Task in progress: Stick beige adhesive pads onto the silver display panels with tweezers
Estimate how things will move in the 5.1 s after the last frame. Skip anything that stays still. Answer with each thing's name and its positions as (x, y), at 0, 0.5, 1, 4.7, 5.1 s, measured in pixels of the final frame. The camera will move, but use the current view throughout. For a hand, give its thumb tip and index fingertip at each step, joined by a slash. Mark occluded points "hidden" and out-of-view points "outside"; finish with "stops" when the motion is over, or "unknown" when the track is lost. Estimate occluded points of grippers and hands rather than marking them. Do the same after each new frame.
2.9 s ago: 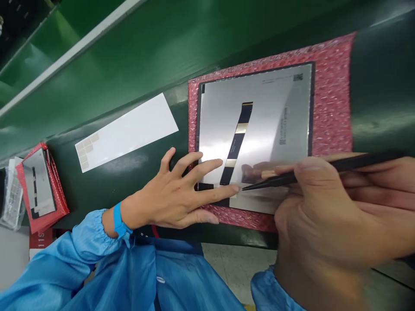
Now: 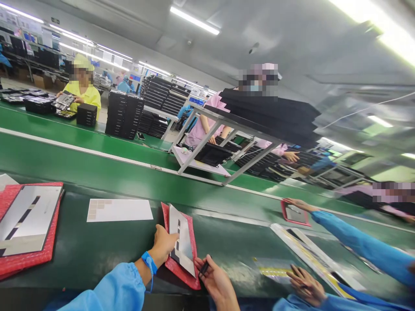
black tweezers: (204, 269) hidden hidden (128, 222) (128, 218)
silver display panel on pink bubble bag: (182, 241) (161, 242) (36, 225) (82, 166) (84, 167)
stack of panels in pink bubble bags: (27, 226) (27, 226) (27, 226) (86, 173) (84, 173)
right hand: (204, 255)/(204, 261) (195, 256)/(195, 256) (63, 226)/(71, 218) (120, 209)/(120, 214) (122, 206)/(120, 211)

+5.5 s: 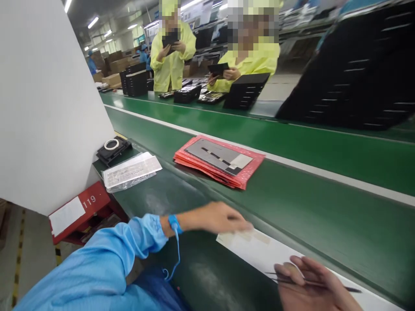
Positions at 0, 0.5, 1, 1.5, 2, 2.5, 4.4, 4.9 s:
black tweezers: (311, 283) (316, 267) (302, 242) (300, 242) (298, 241) (309, 246) outside outside
beige adhesive pad: hidden hidden hidden (260, 238) (260, 238) (271, 243) (414, 308) (386, 289)
left hand: (254, 232)/(241, 229) (272, 253)/(269, 255) (254, 257)/(263, 236) (254, 258)/(263, 235) (254, 258)/(263, 236) (254, 258)/(263, 235) (229, 222)/(225, 214) (226, 205)/(220, 186)
right hand: (312, 267)/(304, 263) (310, 253)/(311, 260) (288, 228)/(307, 243) (287, 228)/(307, 244) (285, 226)/(305, 244) (300, 233)/(313, 247) outside outside

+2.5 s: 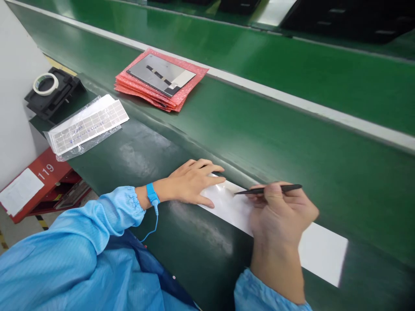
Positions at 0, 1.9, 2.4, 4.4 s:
black tweezers: (267, 190) (384, 241) (361, 223) outside
beige adhesive pad: (230, 190) (316, 214) (301, 203) hidden
left hand: (212, 205)/(223, 182) (194, 174)/(191, 166) (194, 158)/(189, 137) outside/(354, 302)
right hand: (265, 181)/(268, 188) (385, 231)/(398, 245) (389, 219)/(370, 224) outside

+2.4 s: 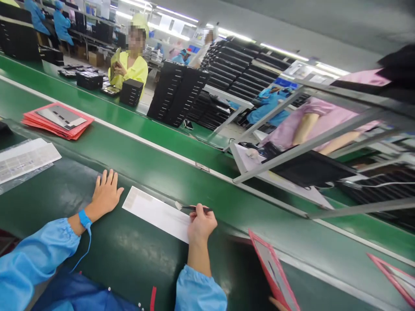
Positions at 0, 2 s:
black tweezers: (196, 208) outside
silver display panel on pink bubble bag: (272, 272) (229, 264)
left hand: (121, 188)/(116, 174) (207, 258)/(197, 248)
right hand: (199, 202)/(199, 208) outside

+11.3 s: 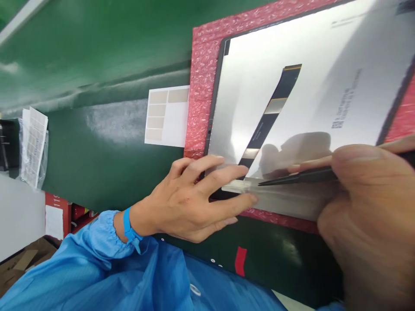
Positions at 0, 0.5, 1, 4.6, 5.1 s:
black tweezers: hidden hidden (374, 160) hidden (168, 125)
left hand: (233, 214)/(247, 200) (220, 214)/(217, 197) (220, 212)/(216, 188) (180, 179)/(170, 155) (152, 166)/(146, 150)

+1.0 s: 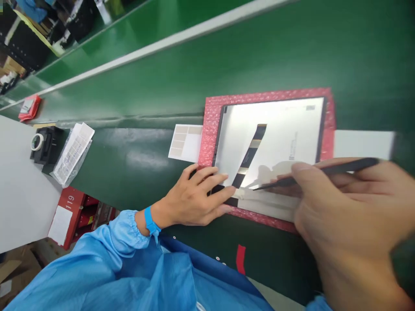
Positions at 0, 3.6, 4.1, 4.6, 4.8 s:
black tweezers: (318, 173) hidden (194, 142) (195, 141) (197, 141)
left hand: (228, 211)/(225, 195) (197, 185)/(189, 167) (174, 173)/(171, 160) stops

